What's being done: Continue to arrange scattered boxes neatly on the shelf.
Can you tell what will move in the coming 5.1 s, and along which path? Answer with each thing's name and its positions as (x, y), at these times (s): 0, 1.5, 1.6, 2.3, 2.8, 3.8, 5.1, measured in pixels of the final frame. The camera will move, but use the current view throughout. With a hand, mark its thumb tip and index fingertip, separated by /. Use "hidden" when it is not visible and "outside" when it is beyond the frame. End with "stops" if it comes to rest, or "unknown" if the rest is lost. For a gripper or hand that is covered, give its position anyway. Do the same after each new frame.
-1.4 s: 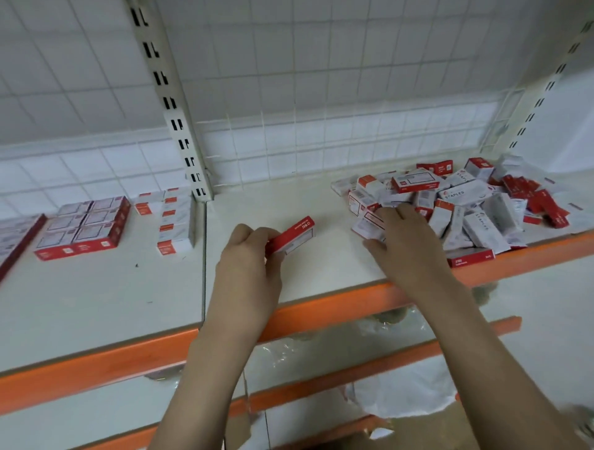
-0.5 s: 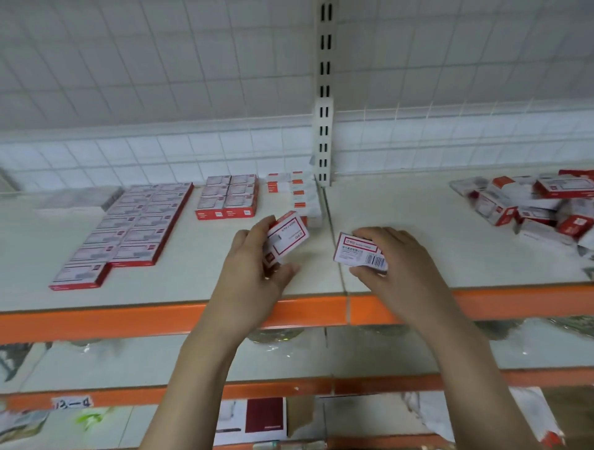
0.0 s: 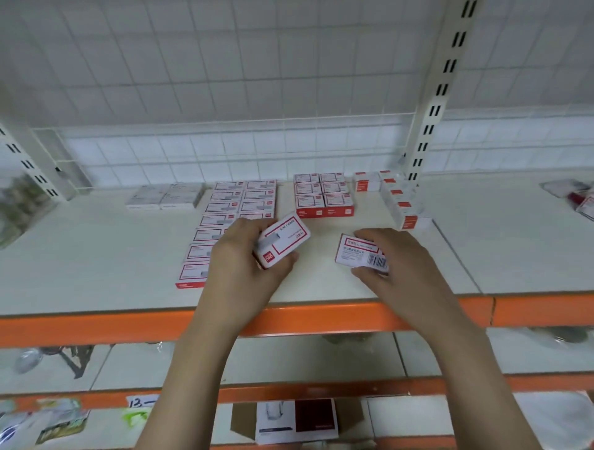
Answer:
red and white staple box: (281, 239) (225, 226) (209, 223) (162, 232) (185, 234) (172, 257) (183, 298)
red and white staple box: (362, 254) (309, 234) (292, 232) (246, 258) (267, 256) (249, 271) (244, 272)
left hand: (293, 252)/(283, 219) (249, 240)/(215, 205) (235, 236)/(202, 202) (179, 248)/(173, 209) (201, 247)/(194, 209) (190, 268)/(182, 239) (191, 304)/(200, 266)
right hand: (354, 268)/(351, 233) (296, 240)/(288, 220) (274, 237)/(278, 210) (236, 273)/(231, 234) (253, 273)/(264, 240) (246, 283)/(244, 261) (245, 282)/(243, 260)

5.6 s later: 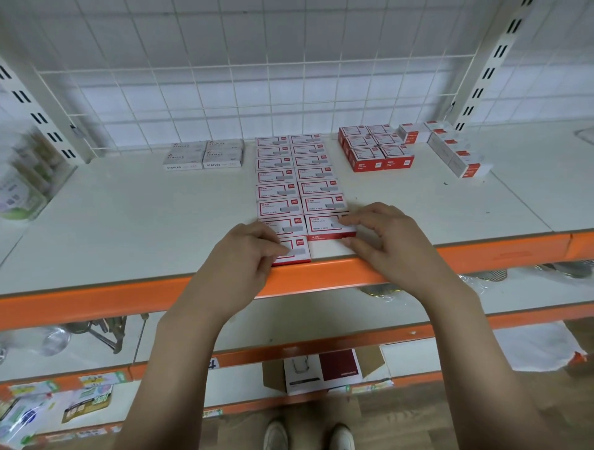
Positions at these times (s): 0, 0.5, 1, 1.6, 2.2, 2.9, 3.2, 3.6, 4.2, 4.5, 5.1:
red and white staple box: (290, 251) (292, 251) (272, 254) stops
left hand: (270, 251)/(290, 245) (278, 244)/(290, 238) (373, 223)/(376, 207) outside outside outside outside outside outside outside outside
right hand: (345, 237)/(337, 215) (349, 239)/(343, 218) (434, 237)/(430, 221) outside outside outside outside outside outside outside outside

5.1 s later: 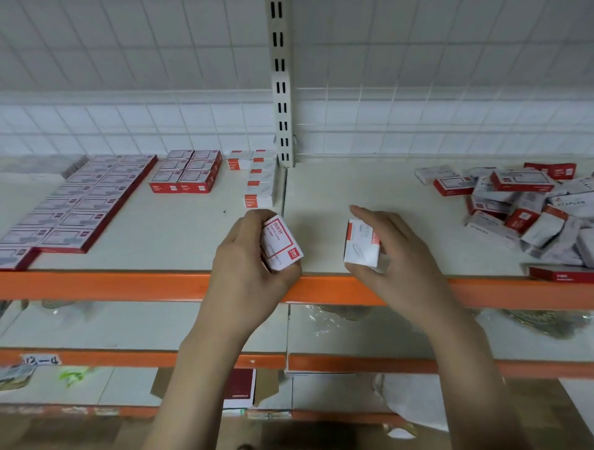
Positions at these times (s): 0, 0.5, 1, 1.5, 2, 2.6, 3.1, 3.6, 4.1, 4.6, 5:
red and white paper clip box: (279, 244) (102, 231) (76, 214) (108, 195) (162, 181) (171, 187) (164, 179) (161, 178) (171, 183) (169, 192) (156, 197)
white paper clip box with orange stripe: (362, 243) (192, 232) (158, 228) (202, 207) (244, 194) (243, 207) (244, 208) (243, 212) (252, 208) (246, 203) (245, 204)
left hand: (294, 261)/(283, 221) (128, 244)/(106, 186) (98, 239)/(66, 178) (144, 214)/(108, 182) (184, 195)/(162, 164) (186, 201)/(176, 175) (182, 193)/(173, 164) (178, 192)/(172, 162) (188, 195)/(184, 168) (182, 208)/(179, 183) (163, 210)/(166, 184)
right hand: (349, 261)/(349, 206) (187, 252)/(177, 206) (149, 245)/(146, 202) (198, 217)/(190, 194) (248, 209)/(231, 158) (242, 221)/(238, 189) (244, 220)/(243, 190) (244, 222)/(241, 193) (255, 217)/(252, 197) (236, 214)/(243, 193) (235, 214)/(245, 194)

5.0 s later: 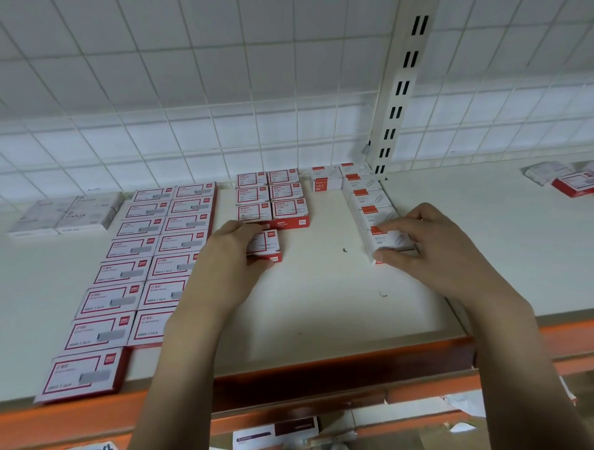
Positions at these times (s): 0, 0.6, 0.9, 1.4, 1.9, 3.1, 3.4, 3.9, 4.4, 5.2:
red and white staple box: outside outside outside outside outside outside outside outside outside (571, 228)
left hand: (268, 259)/(264, 224) (260, 246)/(259, 223) (259, 243)/(257, 222) (255, 241)/(256, 218) (328, 246)/(325, 208) outside outside outside outside (584, 255)/outside
right hand: (375, 255)/(374, 226) (376, 255)/(369, 233) (379, 255)/(370, 233) (393, 263)/(379, 242) (417, 253)/(402, 227) outside outside outside outside outside

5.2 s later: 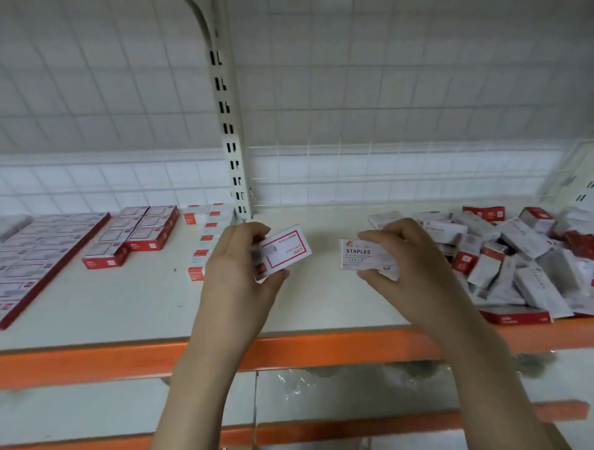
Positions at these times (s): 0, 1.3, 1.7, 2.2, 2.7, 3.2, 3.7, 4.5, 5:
red and white staple box: (282, 251) outside outside outside outside outside outside outside outside
white box labelled STAPLES: (368, 255) (116, 264) (123, 259) (27, 250) outside outside outside outside outside
left hand: (284, 271)/(272, 230) outside (11, 255)/(15, 223) outside outside outside outside outside outside
right hand: (360, 270)/(358, 231) (114, 280)/(113, 246) (121, 273)/(119, 239) (32, 262)/(32, 231) outside outside outside outside outside

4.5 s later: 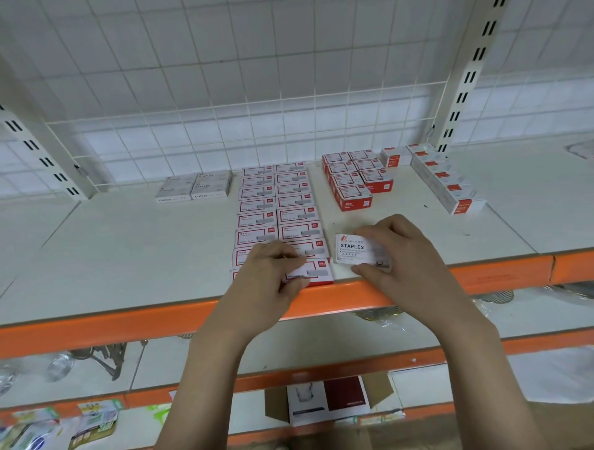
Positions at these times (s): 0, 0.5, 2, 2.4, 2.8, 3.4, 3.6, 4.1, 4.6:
white box labelled STAPLES: (362, 251) (353, 249) (186, 202) (190, 199) (192, 194) hidden hidden hidden hidden
left hand: (307, 274)/(311, 247) (307, 274)/(314, 258) (143, 216)/(148, 201) (147, 222)/(153, 206) (206, 214)/(210, 191) (507, 257)/(499, 232) (593, 276)/(569, 253) outside outside
right hand: (353, 263)/(350, 224) (347, 262)/(343, 223) (205, 204)/(200, 196) (206, 201)/(204, 195) (240, 210)/(240, 189) (561, 283)/(558, 259) outside outside outside

